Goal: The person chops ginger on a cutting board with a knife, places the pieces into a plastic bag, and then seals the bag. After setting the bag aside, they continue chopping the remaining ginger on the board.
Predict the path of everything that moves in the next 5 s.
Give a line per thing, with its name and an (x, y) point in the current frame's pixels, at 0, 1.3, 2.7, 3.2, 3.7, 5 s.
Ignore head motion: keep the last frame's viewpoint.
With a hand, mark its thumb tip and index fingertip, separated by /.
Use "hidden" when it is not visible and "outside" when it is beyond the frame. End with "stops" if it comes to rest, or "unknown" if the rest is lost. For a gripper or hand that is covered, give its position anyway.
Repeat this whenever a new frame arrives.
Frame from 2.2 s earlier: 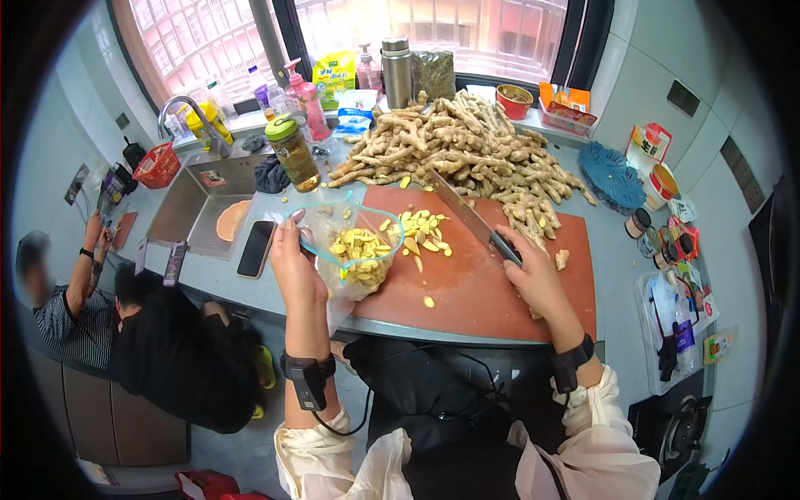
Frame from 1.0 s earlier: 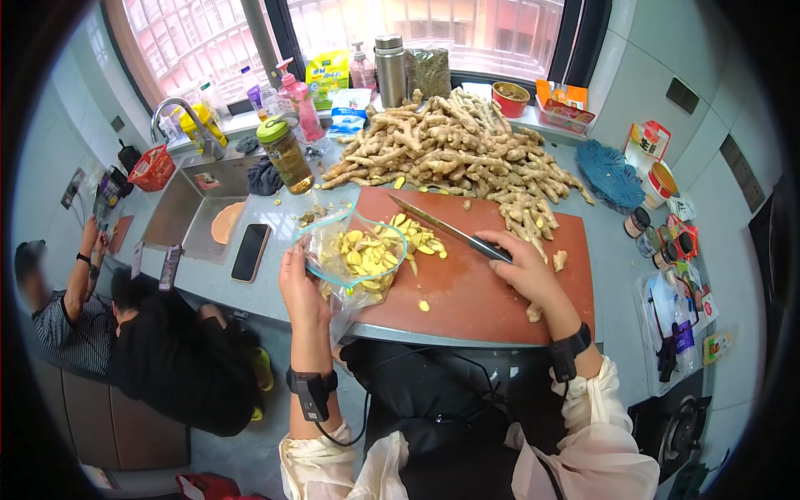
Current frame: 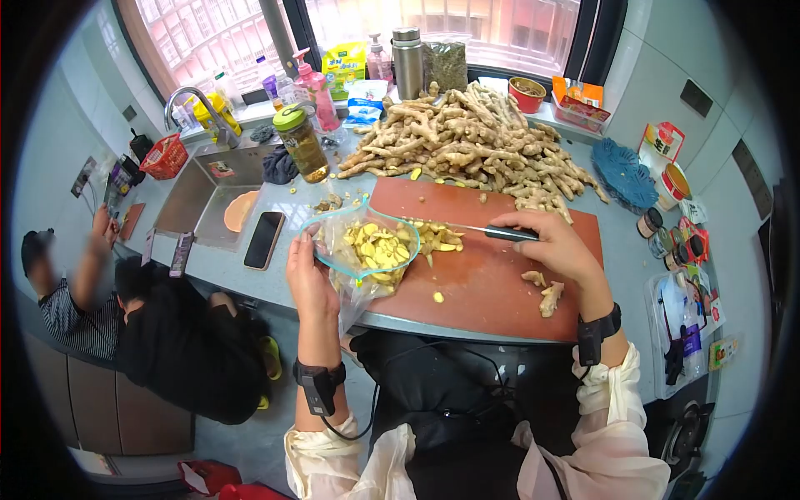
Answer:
cleaver with black handle: (462, 226) (465, 275) (462, 238) (495, 254) (450, 235) (442, 269)
clear zip bag with blue seal: (364, 255) (386, 248) (382, 252) (371, 247) (359, 248) (323, 242)
bunch of yellow ginger slices: (435, 237) (429, 244) (410, 250) (388, 240) (374, 242) (337, 249)
left hand: (305, 235)/(315, 225) (374, 228)/(385, 221) (370, 230)/(381, 218) (312, 222)/(328, 209) (293, 221)/(308, 206) (257, 213)/(270, 201)
right hand: (520, 251)/(496, 229) (495, 319)/(492, 296) (521, 306)/(514, 265) (530, 305)/(526, 279) (493, 266)/(480, 237) (496, 315)/(486, 288)

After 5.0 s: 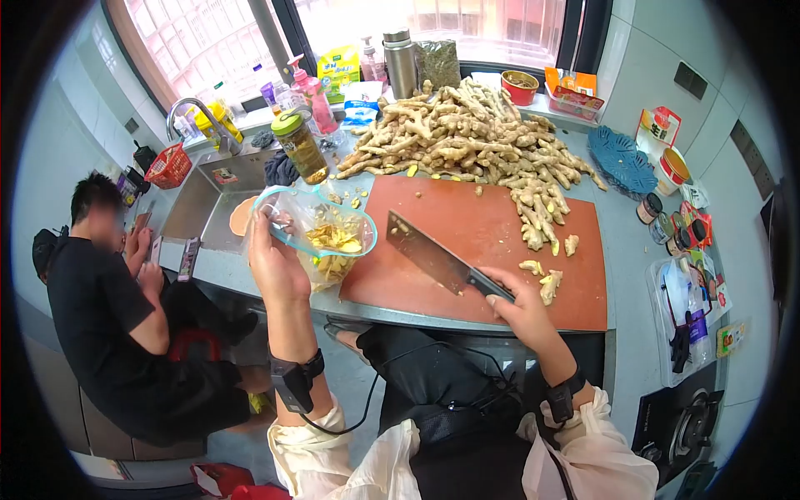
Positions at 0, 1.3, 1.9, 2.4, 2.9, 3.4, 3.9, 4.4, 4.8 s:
cleaver with black handle: (438, 260) (451, 276) (475, 265) (450, 241) (494, 221) (482, 239) stops
clear zip bag with blue seal: (320, 237) (390, 243) (388, 244) (378, 246) (376, 249) (375, 247) (375, 244) (350, 215) (331, 233)
bunch of yellow ginger slices: (334, 244) (419, 245) (411, 244) (413, 246) (418, 250) (391, 245) (383, 242) (352, 241) (333, 274)
left hand: (257, 213)/(268, 201) (384, 220)/(393, 216) (361, 221)/(377, 211) (376, 219)/(392, 211) (399, 242)/(395, 235) (421, 287)/(401, 278) (414, 269)/(400, 273) (297, 235)/(291, 243) (253, 207)/(246, 222)
right hand: (492, 304)/(481, 277) (467, 333)/(472, 309) (504, 324)/(502, 302) (492, 312)/(492, 278) (516, 289)/(521, 257) (492, 300)/(499, 268) (434, 205)/(442, 193) (395, 126)/(387, 136) (396, 111)/(390, 124)

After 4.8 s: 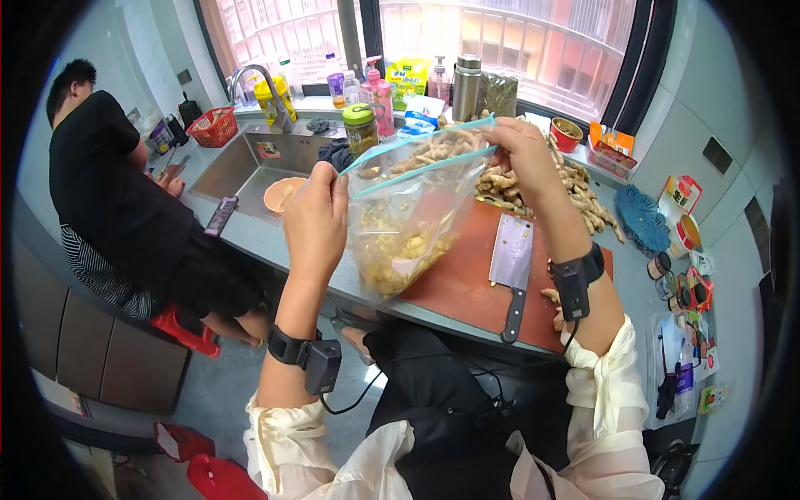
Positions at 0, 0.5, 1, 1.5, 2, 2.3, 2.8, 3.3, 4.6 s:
clear zip bag with blue seal: (410, 219) (548, 194) (674, 271) (652, 292) (642, 290) (645, 290) (644, 289) (647, 289) (654, 280)
bunch of yellow ginger slices: (402, 255) (527, 229) (667, 300) (645, 306) (637, 314) (635, 317) (638, 317) (638, 316) (634, 301)
left hand: (343, 177)/(330, 189) (529, 156)/(512, 179) (684, 264)/(669, 273) (640, 314)/(633, 303) (619, 279)/(612, 272) (618, 289)/(607, 287) (592, 290)/(588, 291) (572, 298)/(569, 295) (433, 232)/(437, 232)
right hand: (486, 132)/(478, 141) (626, 117)/(623, 132) (705, 194)/(701, 205) (684, 249)/(681, 249) (666, 269)/(665, 275) (675, 263)/(674, 274) (668, 272)/(669, 272) (668, 265)/(665, 267) (554, 241)/(561, 224)

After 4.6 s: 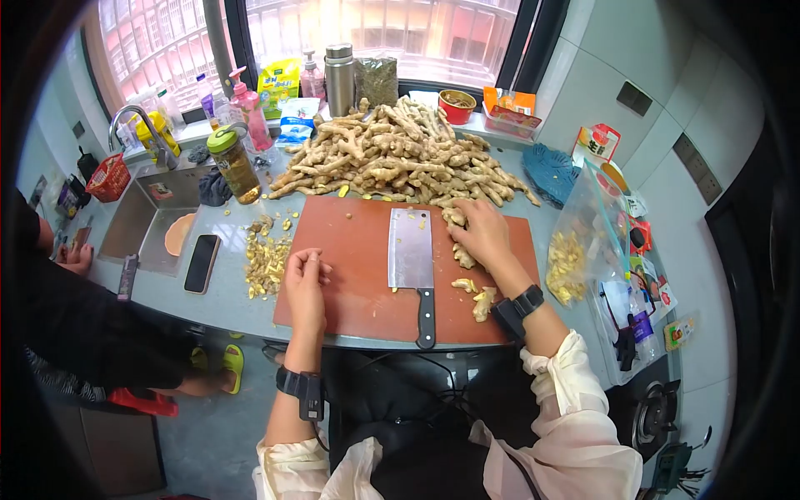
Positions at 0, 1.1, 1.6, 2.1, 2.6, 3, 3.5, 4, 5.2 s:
cleaver with black handle: (412, 259) (412, 259) (423, 260) (409, 260) (391, 265) (383, 261) stops
knobby ginger root: (455, 220) (359, 284) (355, 285) (362, 284) stops
left hand: (312, 254)/(318, 252) (349, 291)/(342, 279) (347, 296)/(338, 282) (350, 292)/(347, 284) stops
right hand: (454, 228)/(459, 207) (421, 299)/(431, 272) (434, 307)/(439, 278) (443, 307)/(435, 282) (426, 304)/(420, 281) (409, 303)/(416, 289) (416, 298)/(415, 277) stops

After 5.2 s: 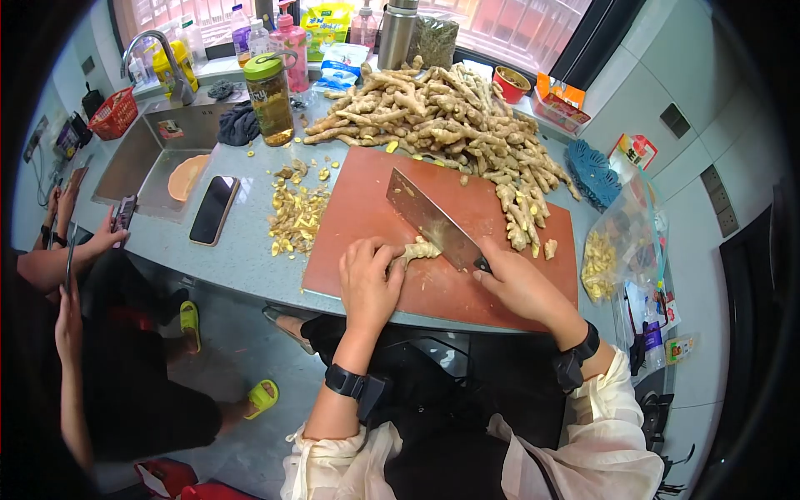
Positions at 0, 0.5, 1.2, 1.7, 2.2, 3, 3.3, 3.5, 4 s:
right hand: (476, 274)/(481, 256) (472, 267)/(474, 246) (473, 275)/(479, 256) (470, 266)/(473, 246) (474, 273)/(476, 251) (473, 272)/(478, 252) (465, 273)/(471, 254) (464, 271)/(469, 252) (474, 269)/(471, 240)

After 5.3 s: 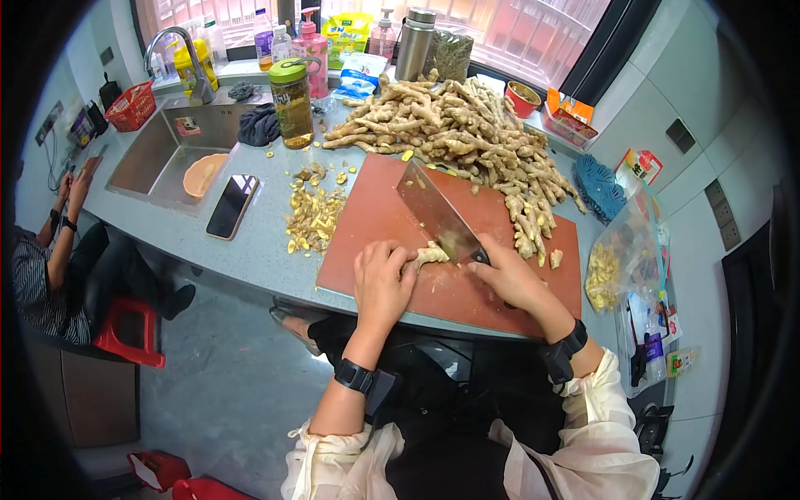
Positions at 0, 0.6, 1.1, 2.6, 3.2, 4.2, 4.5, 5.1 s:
cleaver with black handle: (441, 216) (447, 226) (447, 220) (440, 218) (440, 224) (451, 233) (452, 231) (445, 230)
right hand: (470, 268)/(475, 249) (479, 273)/(480, 249) (484, 273)/(482, 251) (477, 268)/(480, 247) (480, 274)/(481, 250) (489, 282)/(484, 256) stops

